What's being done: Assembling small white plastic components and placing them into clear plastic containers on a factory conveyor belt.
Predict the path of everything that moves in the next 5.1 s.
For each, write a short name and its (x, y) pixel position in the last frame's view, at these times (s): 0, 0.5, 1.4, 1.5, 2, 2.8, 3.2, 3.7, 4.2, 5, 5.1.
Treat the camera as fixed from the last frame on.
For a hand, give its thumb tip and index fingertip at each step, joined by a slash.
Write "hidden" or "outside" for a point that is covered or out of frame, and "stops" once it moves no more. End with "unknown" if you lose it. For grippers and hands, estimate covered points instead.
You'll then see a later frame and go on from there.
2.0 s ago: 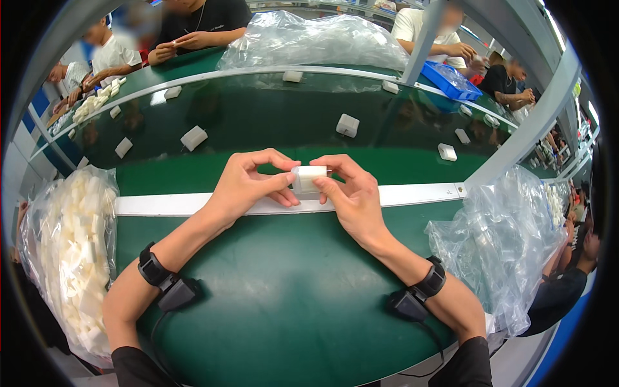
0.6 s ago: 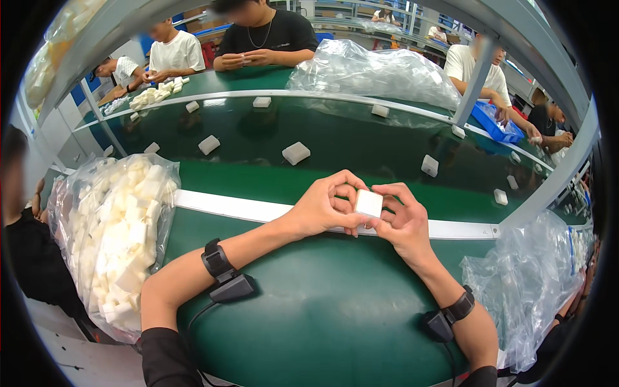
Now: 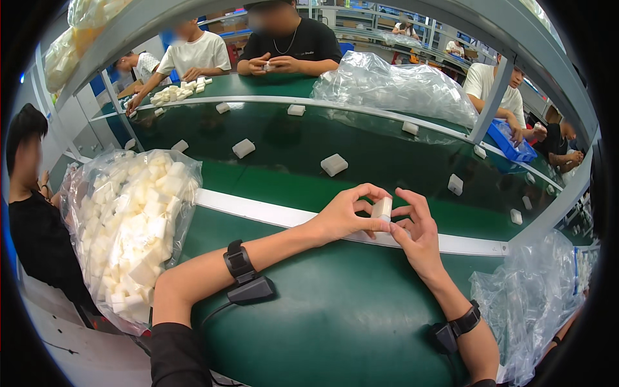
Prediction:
white charger plug in clear cover: (382, 210) (388, 215) (409, 210) (409, 211) (402, 213) (398, 209) (401, 215) (423, 192) stops
white charger plug: (244, 148) (244, 148) (244, 148) (244, 148) (244, 148) (244, 148) (244, 148) (244, 148) (356, 162) (393, 212) (399, 216)
left hand: (387, 224)/(387, 195) (380, 230)/(379, 214) (376, 228)/(384, 187) (375, 227)/(385, 189) (373, 234)/(383, 193) (377, 229)/(384, 184) (375, 234)/(386, 203) (327, 173)/(336, 141) (322, 166)/(334, 154) (361, 196)/(368, 184) (373, 200)/(379, 189)
right hand: (390, 226)/(397, 192) (389, 229)/(392, 199) (387, 228)/(395, 196) (388, 229)/(395, 195) (380, 231)/(390, 195) (388, 227)/(399, 190) (383, 230)/(391, 197) (380, 229)/(389, 194) (386, 258)/(394, 238) (505, 293)/(520, 283) (508, 299)/(525, 287)

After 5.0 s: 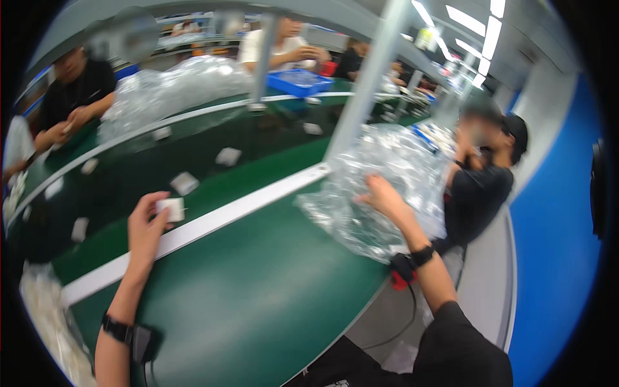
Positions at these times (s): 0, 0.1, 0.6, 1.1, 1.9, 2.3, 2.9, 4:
white charger plug: (170, 210) (171, 210) (150, 218) (152, 192) (188, 191) (189, 194) (190, 196) (182, 182)
left hand: (167, 209)/(167, 195) (178, 206)/(177, 193) (176, 204)/(181, 197) (168, 201)/(166, 190) (160, 202)/(158, 194) (163, 203)/(160, 197) (164, 201)/(166, 202) (168, 210)/(163, 190)
right hand: (358, 199)/(368, 183) (366, 201)/(376, 183) (214, 230)/(213, 214) (186, 191)/(180, 184) (177, 201)/(172, 192) (177, 199)/(169, 194) (180, 203)/(173, 192) (178, 205)/(174, 180)

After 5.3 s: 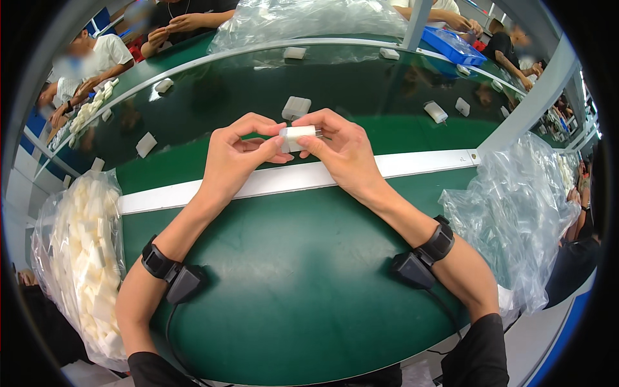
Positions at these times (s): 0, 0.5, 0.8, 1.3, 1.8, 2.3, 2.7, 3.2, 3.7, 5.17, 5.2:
white charger plug: (299, 138) (297, 125) (297, 133) (298, 139) (291, 150) (280, 144) (286, 132) (284, 139) (291, 140) (297, 132) (298, 132)
clear plastic cover: (306, 137) (303, 125) (301, 133) (301, 138) (292, 148) (280, 142) (287, 129) (284, 137) (291, 138) (297, 130) (297, 130)
left hand: (279, 139)/(284, 132) (282, 140)/(284, 119) (275, 132)/(280, 120) (279, 144)/(283, 134) (286, 163)/(294, 128) (277, 161)/(274, 124) (280, 155)/(281, 104) (283, 162)/(278, 113) (287, 163)/(262, 162) (288, 156)/(286, 115) (288, 158)/(286, 115)
right hand: (300, 137)/(296, 128) (303, 133)/(299, 115) (303, 134)/(301, 118) (302, 136)/(303, 124) (295, 140)/(297, 117) (287, 167)/(288, 131) (293, 154)/(301, 109) (293, 163)/(290, 117) (297, 160)/(295, 124) (304, 157)/(297, 114) (303, 158)/(296, 115)

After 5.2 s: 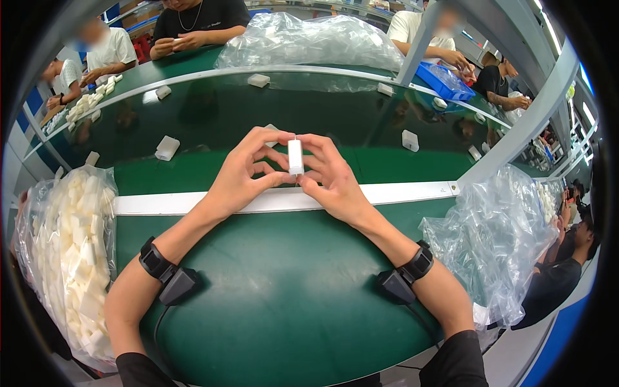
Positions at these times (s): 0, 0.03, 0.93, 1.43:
white charger plug: (295, 157) (296, 157) (293, 157) (359, 115)
clear plastic cover: (295, 155) (296, 155) (293, 155) (359, 115)
left hand: (289, 179)/(290, 141) (288, 180)/(290, 140) (285, 174)/(292, 133) (271, 148)/(274, 146)
right hand: (302, 181)/(299, 141) (301, 181)/(298, 142) (302, 177)/(303, 142) (313, 152)/(323, 121)

